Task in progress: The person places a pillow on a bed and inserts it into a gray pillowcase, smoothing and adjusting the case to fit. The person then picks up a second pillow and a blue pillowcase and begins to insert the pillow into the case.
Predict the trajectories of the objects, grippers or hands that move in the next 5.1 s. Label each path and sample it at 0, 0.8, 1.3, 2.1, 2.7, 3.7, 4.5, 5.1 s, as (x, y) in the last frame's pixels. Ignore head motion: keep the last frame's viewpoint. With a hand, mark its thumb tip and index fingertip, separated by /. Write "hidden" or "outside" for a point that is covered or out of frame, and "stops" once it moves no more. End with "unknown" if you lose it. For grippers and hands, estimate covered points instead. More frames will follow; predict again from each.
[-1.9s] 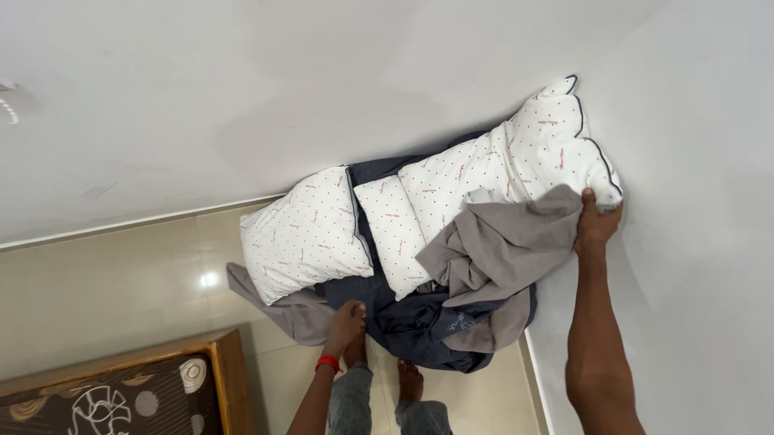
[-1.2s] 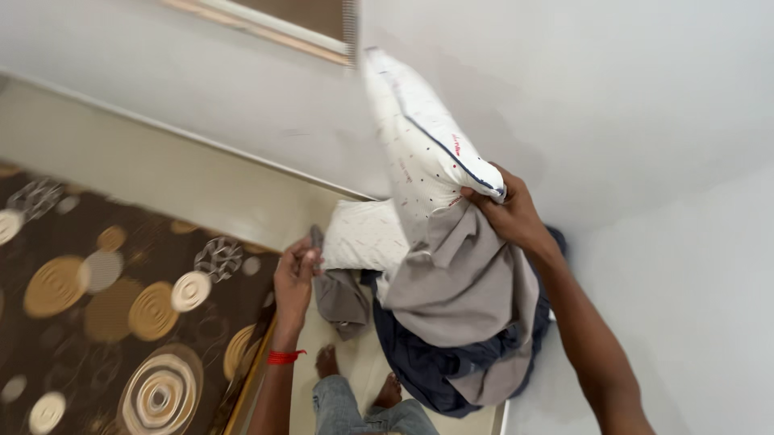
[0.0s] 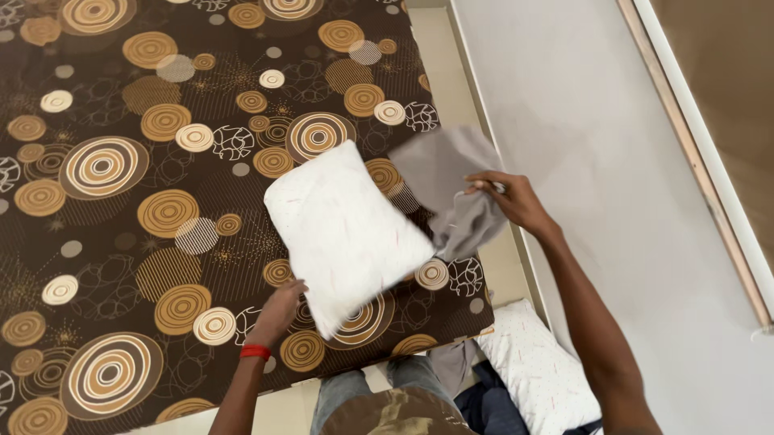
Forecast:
white dotted pillow: (345, 236) (352, 278) stops
gray pillowcase: (451, 187) (394, 175) (377, 196) (380, 188) (352, 154) (341, 25) (347, 217) (319, 166)
left hand: (299, 294)/(309, 282) (359, 184)/(359, 174) (382, 224)/(390, 208) (309, 175)/(309, 153) (243, 113)/(251, 98) (177, 83)/(165, 56) (257, 247)/(274, 229) (204, 62)/(204, 54)
right hand: (474, 184)/(463, 175) (437, 94)/(426, 98) (395, 180)/(388, 167) (436, 124)/(423, 118) (428, 122)/(431, 123) (458, 63)/(445, 42) (466, 205)/(429, 193) (390, 58)/(379, 48)

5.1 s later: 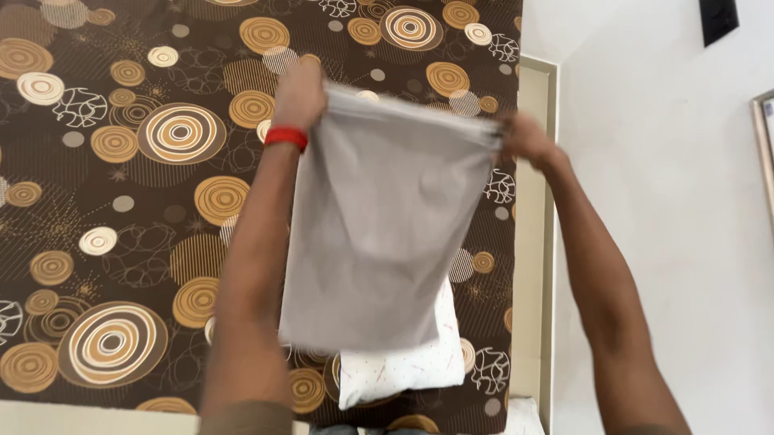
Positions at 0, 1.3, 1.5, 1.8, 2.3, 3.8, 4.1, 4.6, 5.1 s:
white dotted pillow: (402, 360) (423, 331) (424, 331) (422, 329) (424, 330) (419, 330) (420, 329) (422, 342) (421, 353)
gray pillowcase: (381, 224) (380, 161) (386, 160) (382, 160) (399, 159) (403, 163) (402, 166) (406, 174) (397, 188)
left hand: (314, 81)/(317, 73) (346, 233)/(342, 225) (348, 248)/(346, 236) (343, 247)/(344, 240) (358, 241)/(354, 232) (362, 252)/(361, 232) (362, 243)/(358, 228) (361, 268)/(361, 255) (357, 280)/(348, 268)
right hand: (499, 145)/(490, 129) (462, 230)/(452, 229) (466, 234)/(459, 234) (479, 237)/(467, 240) (491, 237)/(489, 228) (475, 258)/(478, 247) (484, 251)/(488, 242) (478, 269)/(484, 256) (466, 279)/(469, 266)

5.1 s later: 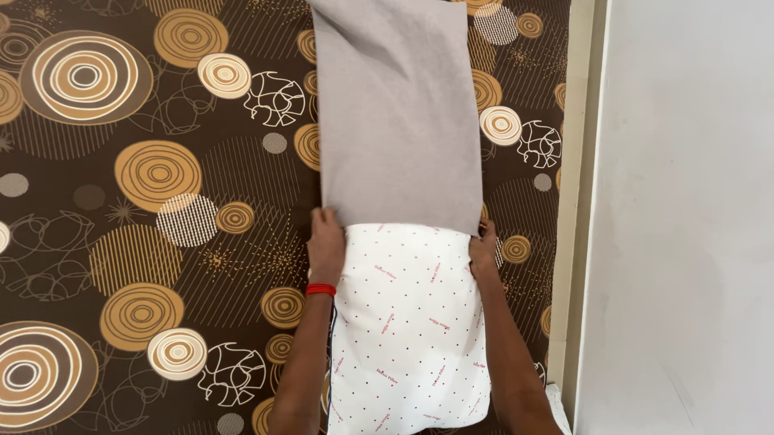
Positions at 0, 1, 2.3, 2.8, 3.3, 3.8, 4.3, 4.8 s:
gray pillowcase: (398, 115) (401, 117) (407, 121) (404, 129) (404, 125) (409, 130) (390, 124) (394, 127)
left hand: (339, 226)/(330, 211) (335, 231)/(321, 207) (343, 234)/(340, 221) (340, 245)/(338, 233) (339, 238)/(336, 214) (344, 251)/(343, 224) (344, 221)/(352, 206) (344, 220)/(346, 201)
right hand: (469, 234)/(474, 219) (476, 242)/(484, 224) (475, 247)/(483, 228) (475, 245)/(477, 224) (467, 246)/(478, 220) (482, 247)/(481, 225) (448, 219)/(454, 201) (456, 227)/(456, 225)

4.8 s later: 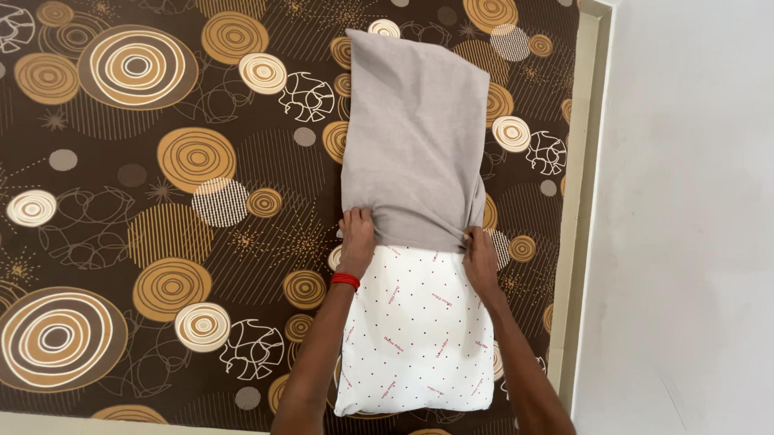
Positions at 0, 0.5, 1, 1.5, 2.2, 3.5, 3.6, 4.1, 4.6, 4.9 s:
white dotted pillow: (416, 304) (420, 309) (418, 307) (419, 310) (415, 317) (420, 316) (421, 317) (422, 324) (418, 325) (420, 318)
gray pillowcase: (415, 145) (420, 150) (416, 159) (419, 167) (414, 178) (423, 185) stops
left hand: (365, 227)/(367, 210) (383, 218)/(386, 210) (363, 235)/(364, 231) (355, 246)/(364, 234) (343, 260)/(349, 249) (362, 239)/(357, 247) (360, 235)/(355, 237) (349, 227)/(349, 225) (348, 255)/(351, 248) (364, 237)/(359, 221)
right hand: (468, 238)/(467, 238) (461, 238)/(461, 237) (456, 233)/(457, 231) (482, 224)/(495, 209) (482, 254)/(481, 250) (490, 244)/(487, 242) (494, 238)/(494, 231) (488, 252)/(485, 252) (487, 275)/(489, 275) (488, 243)/(493, 230)

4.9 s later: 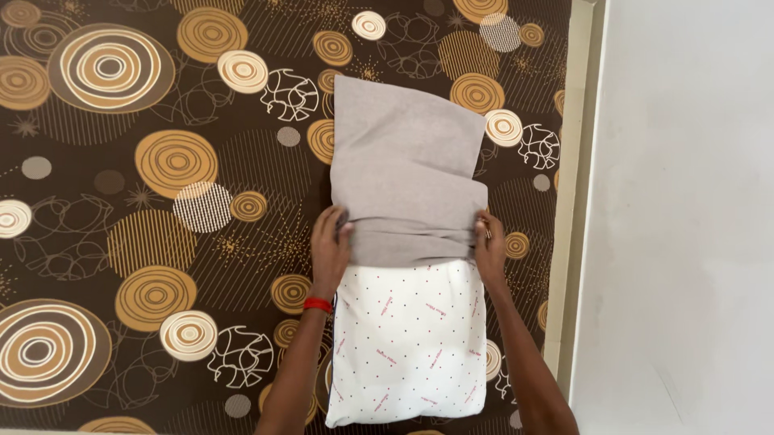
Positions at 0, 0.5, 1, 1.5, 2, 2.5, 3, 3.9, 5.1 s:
white dotted pillow: (409, 307) (405, 299) (400, 296) (404, 295) (410, 302) (410, 302) (406, 298) (408, 303) (406, 288)
gray pillowcase: (408, 176) (405, 173) (405, 181) (404, 178) (407, 188) (408, 191) (407, 186) (413, 206) (417, 199)
left hand: (348, 228)/(342, 212) (345, 228)/(353, 220) (349, 221)/(353, 217) (334, 210)/(328, 200) (332, 232)/(334, 229) (327, 259)/(326, 249) (343, 211)/(345, 207) (345, 234)/(346, 230) (357, 223)/(352, 208)
right hand: (474, 228)/(479, 215) (465, 220)/(465, 211) (465, 240)/(465, 240) (480, 215)/(480, 209) (484, 226)/(483, 230) (479, 246)/(477, 240) (464, 221)/(469, 221) (468, 236)/(468, 239) (468, 237)/(464, 229)

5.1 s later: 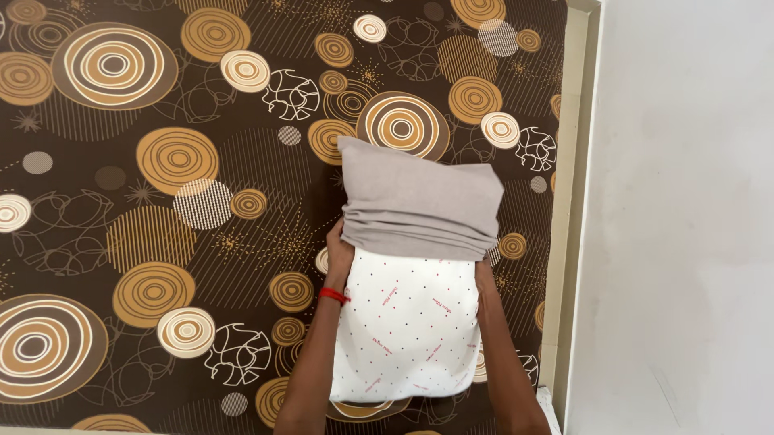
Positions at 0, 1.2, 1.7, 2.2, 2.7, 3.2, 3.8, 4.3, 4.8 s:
white dotted pillow: (409, 292) (401, 300) (407, 256) (405, 271) (401, 290) (406, 256) (408, 293) (400, 299) (394, 303)
gray pillowcase: (420, 203) (411, 200) (416, 172) (428, 157) (427, 170) (428, 149) (433, 161) (423, 177) (421, 174)
left hand: (360, 227)/(355, 212) (336, 260)/(334, 234) (348, 225)/(347, 195) (351, 236)/(349, 207) (344, 251)/(349, 236) (352, 229)/(357, 207) (402, 247)/(418, 230) (345, 262)/(346, 240) (331, 262)/(332, 242)
right hand: (471, 240)/(466, 233) (463, 272)/(470, 254) (475, 227)/(482, 215) (466, 262)/(480, 245) (462, 281)/(475, 263) (469, 262)/(475, 243) (446, 254)/(444, 240) (466, 278)/(472, 262) (449, 285)/(462, 274)

